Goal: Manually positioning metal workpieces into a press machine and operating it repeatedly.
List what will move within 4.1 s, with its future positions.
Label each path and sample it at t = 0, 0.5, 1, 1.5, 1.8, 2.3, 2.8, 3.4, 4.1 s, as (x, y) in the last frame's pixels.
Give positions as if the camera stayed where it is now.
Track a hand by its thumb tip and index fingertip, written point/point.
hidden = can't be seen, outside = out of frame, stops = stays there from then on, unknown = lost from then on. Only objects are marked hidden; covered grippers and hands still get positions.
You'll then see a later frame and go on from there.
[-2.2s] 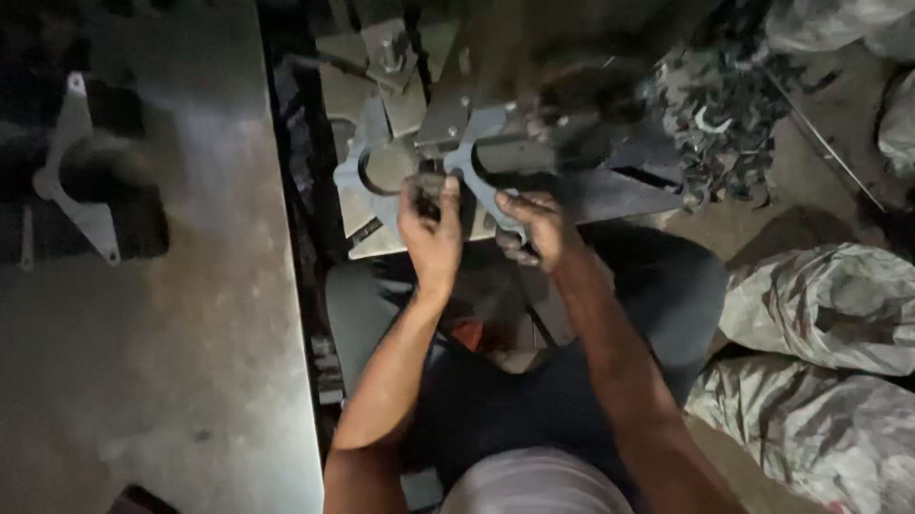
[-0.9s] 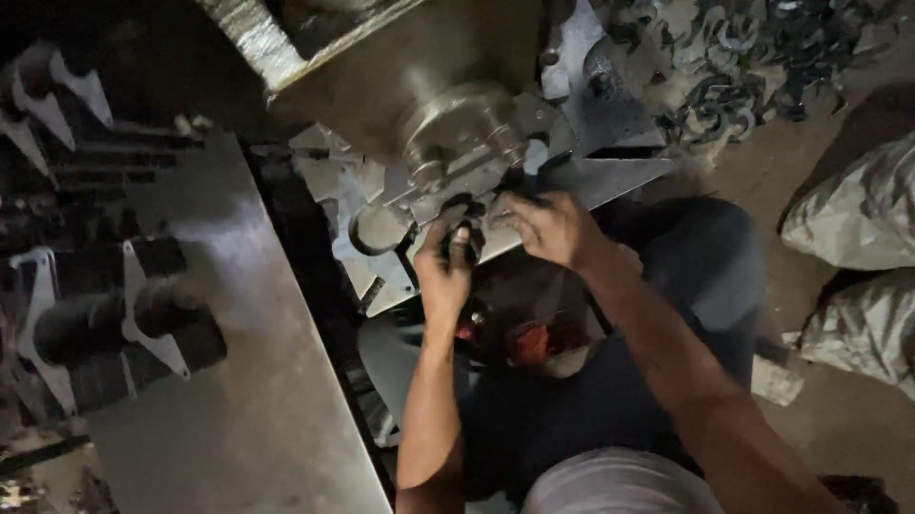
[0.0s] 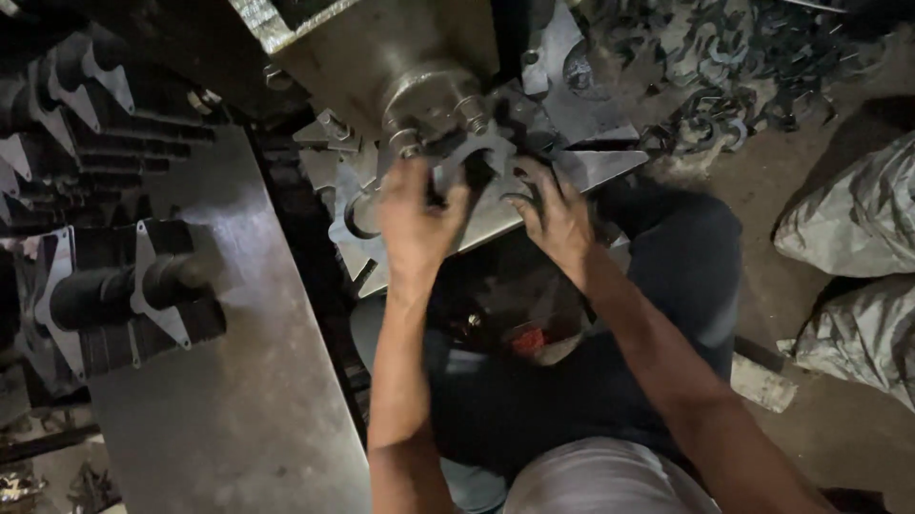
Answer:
grey metal plate with curved cutout: (342, 221) (342, 221) (342, 221) (343, 224) (343, 236) (442, 227) (436, 207) (469, 181) (498, 207)
left hand: (459, 184)/(442, 165) (433, 212)/(432, 205) (433, 207)/(428, 201) (351, 225)/(304, 235) (337, 242)/(324, 253) (449, 230)/(450, 238) (435, 224)/(435, 229) (438, 227)/(435, 199) (475, 241)/(482, 235)
right hand: (513, 194)/(530, 164) (522, 178)/(517, 158) (513, 171)/(503, 152) (500, 174)/(512, 164) (629, 122)/(643, 112) (488, 246)/(480, 267) (480, 214)/(481, 237) (503, 205)/(502, 195) (508, 230)/(497, 206)

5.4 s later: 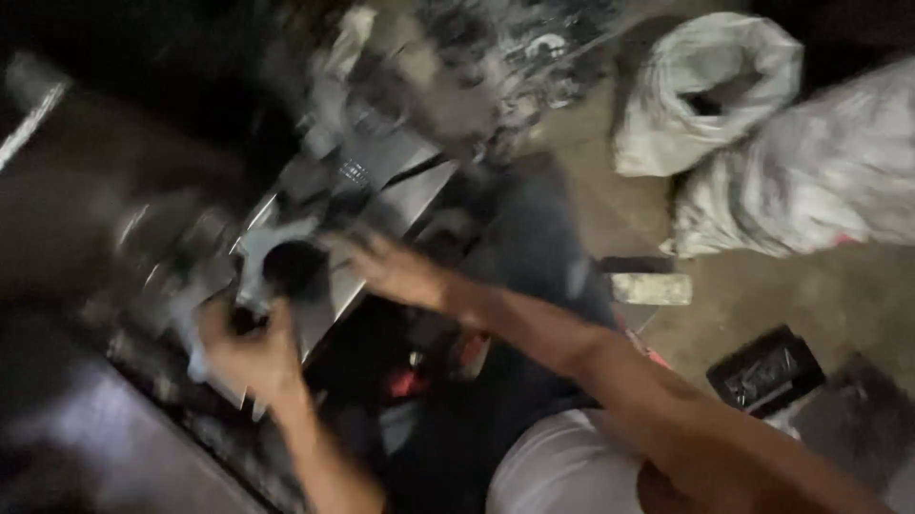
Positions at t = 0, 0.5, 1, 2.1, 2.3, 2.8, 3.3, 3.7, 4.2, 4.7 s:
grey metal plate with curved cutout: (267, 243) (290, 231) (291, 246) hidden hidden hidden hidden hidden hidden hidden
grey metal plate with curved cutout: (192, 326) (192, 326) (192, 326) (296, 316) (277, 300) (298, 278) (304, 309) (329, 267) (309, 266) (290, 261)
left hand: (279, 295)/(236, 285) (283, 305)/(270, 309) (276, 306)/(252, 308) (302, 311)/(307, 314) (288, 307)/(303, 310) (289, 325)/(260, 330) (279, 308)/(273, 305) (325, 304)/(320, 287) (328, 310)/(319, 307) (326, 274)/(315, 252)
right hand: (355, 274)/(333, 262) (347, 229)/(328, 210) (340, 235)/(343, 215) (358, 298)/(369, 303) (332, 287)/(342, 298) (365, 232)/(351, 248) (365, 246)/(352, 250) (371, 272)/(350, 260) (345, 281)/(309, 259) (355, 273)/(348, 238)

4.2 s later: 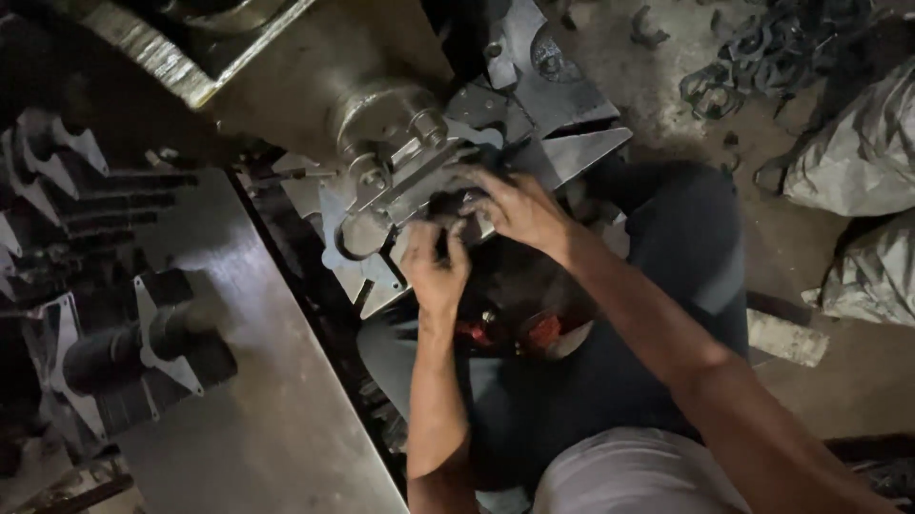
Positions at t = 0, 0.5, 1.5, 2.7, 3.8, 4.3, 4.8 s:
grey metal plate with curved cutout: (455, 178) (450, 165) (438, 170) hidden hidden hidden hidden
grey metal plate with curved cutout: (336, 253) (336, 253) (336, 253) (351, 242) (417, 203) (469, 164) (442, 215)
left hand: (453, 226)/(447, 220) (472, 189)/(475, 162) (421, 216)/(419, 212) (338, 245)/(320, 258) (420, 219)/(420, 223) (420, 231)/(398, 230) (412, 219)/(407, 217)
right hand: (477, 205)/(454, 172) (494, 199)/(502, 163) (500, 171)/(494, 152) (514, 189)/(534, 196) (462, 200)/(470, 227) (495, 157)/(493, 173) (520, 176)/(520, 191)

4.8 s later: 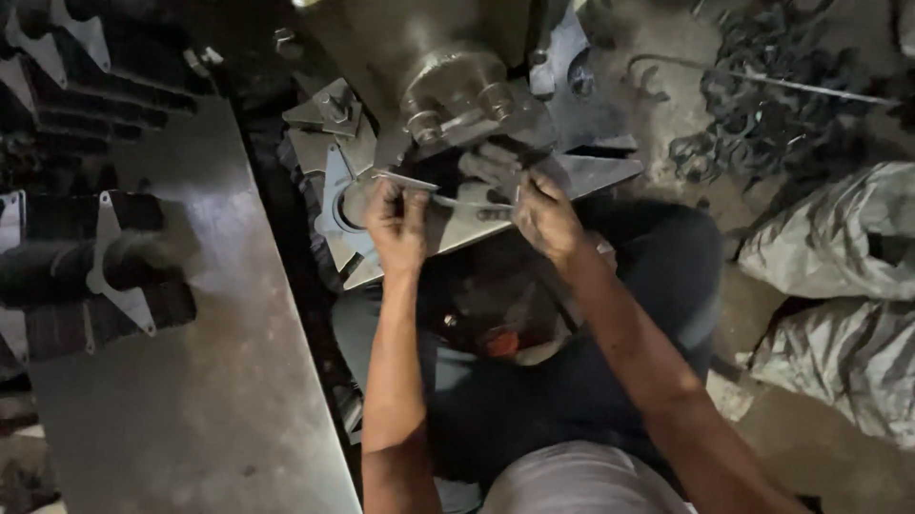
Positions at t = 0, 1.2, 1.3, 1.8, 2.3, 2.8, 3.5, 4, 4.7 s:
grey metal plate with curved cutout: (450, 200) (498, 146) (489, 143) (472, 139) (482, 153) (522, 132) hidden hidden hidden
grey metal plate with curved cutout: (329, 220) (329, 220) (329, 220) (329, 220) (329, 220) (342, 204) (442, 209) (463, 185) (459, 190)
left hand: (420, 197)/(416, 194) (498, 172)/(510, 134) (486, 171)/(493, 139) (440, 201)/(432, 192) (438, 195)/(436, 190) (328, 210)/(319, 232) (434, 210)/(431, 214) (452, 218)/(420, 215) (621, 507)/(633, 466)
right hand: (530, 181)/(527, 195) (527, 178)/(534, 157) (519, 185)/(526, 159) (522, 170)/(515, 146) (525, 161)/(521, 154) (555, 146)/(557, 127) (488, 228)/(494, 225) (508, 207)/(502, 220) (504, 210)/(500, 230)

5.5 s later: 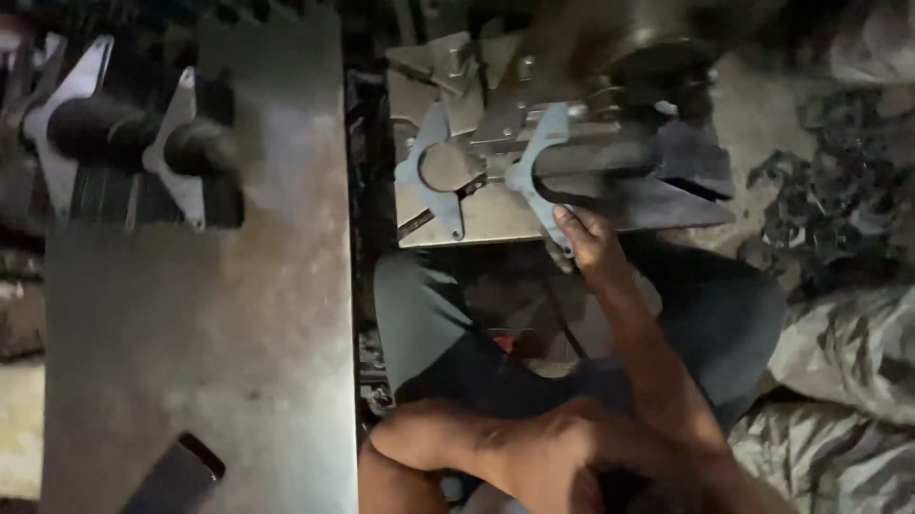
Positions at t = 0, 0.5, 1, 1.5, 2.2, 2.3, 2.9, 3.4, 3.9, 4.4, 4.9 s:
grey metal plate with curved cutout: (525, 176) (515, 175) (521, 157) (516, 152) (538, 154) (530, 156) (567, 176) (567, 170) (592, 152) (548, 128) (570, 136)
grey metal plate with curved cutout: (410, 171) (410, 171) (423, 136) (393, 156) stops
left hand: (643, 464)/(659, 440) (582, 368)/(581, 340) (437, 154)/(432, 156) (460, 161)/(453, 153) (490, 174)/(497, 147) (468, 166)/(470, 138) (525, 208)/(527, 198) (515, 204)/(514, 202) (554, 172)/(586, 143) (490, 184)/(478, 155) (490, 173)/(492, 164)
right hand: (556, 213)/(546, 234) (555, 214)/(548, 217) (553, 196)/(543, 213) (543, 184)/(532, 209) (567, 183)/(552, 185) (573, 180)/(560, 176) (560, 208)/(554, 183) (545, 210)/(546, 185) (597, 184)/(614, 167) (568, 185)/(573, 158) (596, 175)/(593, 149)

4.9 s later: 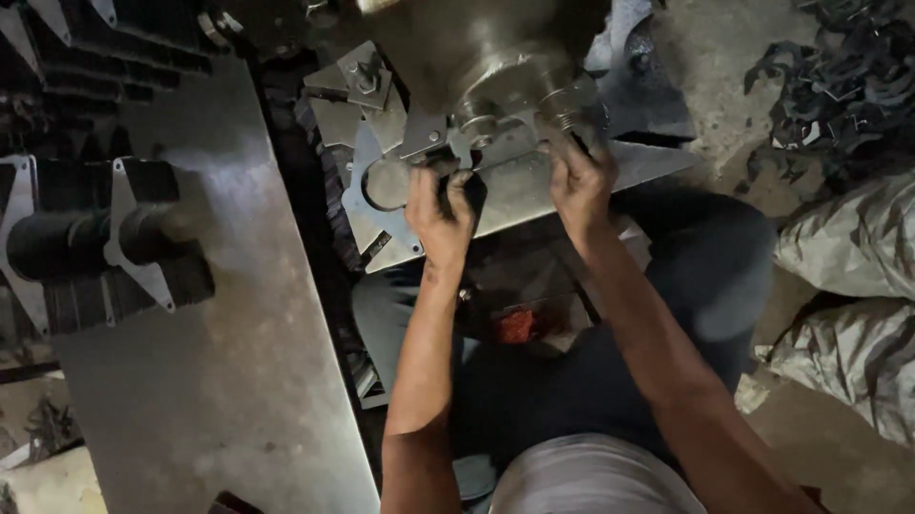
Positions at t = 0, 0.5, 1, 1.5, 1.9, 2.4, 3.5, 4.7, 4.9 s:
grey metal plate with curved cutout: (356, 196) (362, 184) (359, 190) (361, 182) (385, 204) (457, 155) (476, 152) (520, 155) (524, 151)
left hand: (453, 179)/(451, 170) (364, 181)/(344, 191) (335, 197)/(343, 205) (357, 189)/(318, 189) (397, 195)/(384, 197) (457, 175)/(449, 168) (454, 177)/(450, 153) (493, 203)/(488, 194) (504, 208)/(503, 193)
right hand: (559, 146)/(547, 123) (545, 142)/(553, 133) (634, 158)/(632, 145) (495, 225)/(490, 214) (524, 213)/(528, 227) (509, 167)/(509, 183) (534, 162)/(514, 154) (534, 180)/(518, 165) (536, 166)/(563, 117)

